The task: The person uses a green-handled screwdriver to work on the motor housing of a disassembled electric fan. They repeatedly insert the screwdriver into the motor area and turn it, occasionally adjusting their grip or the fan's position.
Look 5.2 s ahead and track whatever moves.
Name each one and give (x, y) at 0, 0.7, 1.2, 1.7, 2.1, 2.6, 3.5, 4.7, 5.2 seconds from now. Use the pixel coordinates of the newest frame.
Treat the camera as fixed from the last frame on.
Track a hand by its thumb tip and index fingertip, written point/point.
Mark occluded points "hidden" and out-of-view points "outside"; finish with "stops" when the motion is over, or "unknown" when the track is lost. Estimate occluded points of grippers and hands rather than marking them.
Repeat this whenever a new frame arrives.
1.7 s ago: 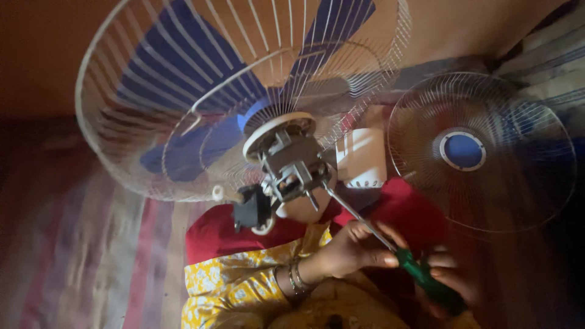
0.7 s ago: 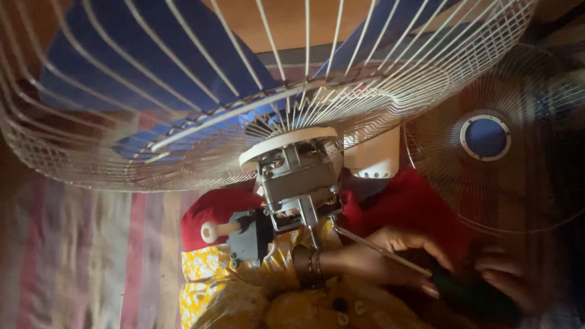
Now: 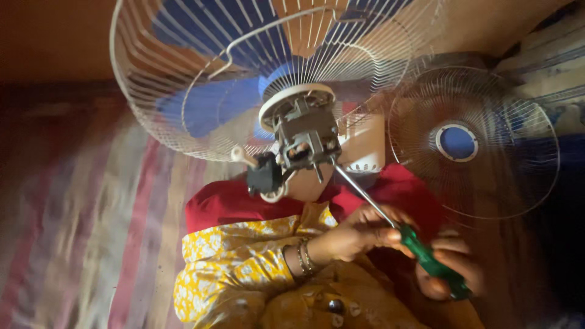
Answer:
green-handled screwdriver: (406, 234) (369, 256) (367, 262) (370, 263) (376, 261) (383, 260) (389, 257) (392, 253) (393, 246)
left hand: (395, 234)/(405, 224) (355, 232)/(364, 239) (346, 231)/(368, 234) (360, 231)/(369, 236) (363, 243)/(384, 236) (367, 237)/(376, 224) (370, 235)/(378, 216) (373, 223)/(382, 200) (325, 174)/(336, 180)
right hand: (438, 285)/(446, 253) (354, 275)/(370, 272) (342, 302)/(388, 279) (370, 290)/(382, 291) (363, 290)/(404, 280) (387, 295)/(404, 300) (392, 286)/(409, 288) (394, 277)/(414, 284) (398, 262)/(410, 251)

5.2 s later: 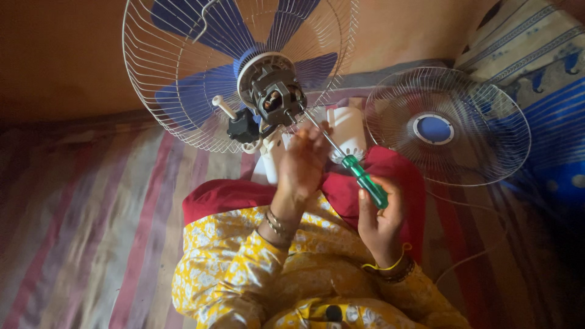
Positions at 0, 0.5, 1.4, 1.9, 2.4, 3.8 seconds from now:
green-handled screwdriver: (349, 162) (353, 164) (358, 166) (351, 171) (300, 173) (293, 184)
small metal screw: hidden (302, 108) (307, 114) (285, 135) (262, 156) (286, 153)
left hand: (299, 132)/(308, 135) (298, 119)/(306, 114) (304, 116)/(308, 114) (292, 144)/(297, 144) (263, 158)/(266, 159) (285, 157)/(285, 155)
right hand: (363, 192)/(372, 180) (365, 194)/(372, 183) (374, 193)/(381, 183) (377, 186)/(385, 176) (300, 159)/(302, 155) (298, 129)/(296, 109)

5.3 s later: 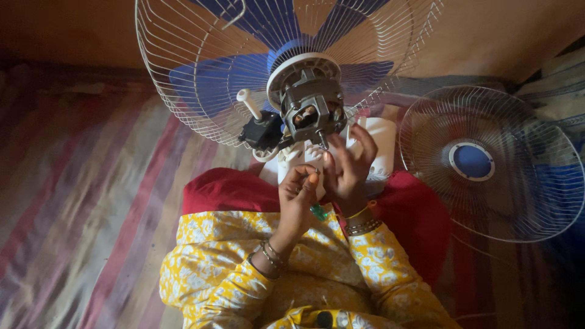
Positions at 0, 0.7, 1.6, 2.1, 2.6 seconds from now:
right hand: (328, 152)/(338, 133) (333, 154)/(337, 138) (316, 175)/(309, 162) (315, 181)/(317, 172) (320, 178)/(323, 170)

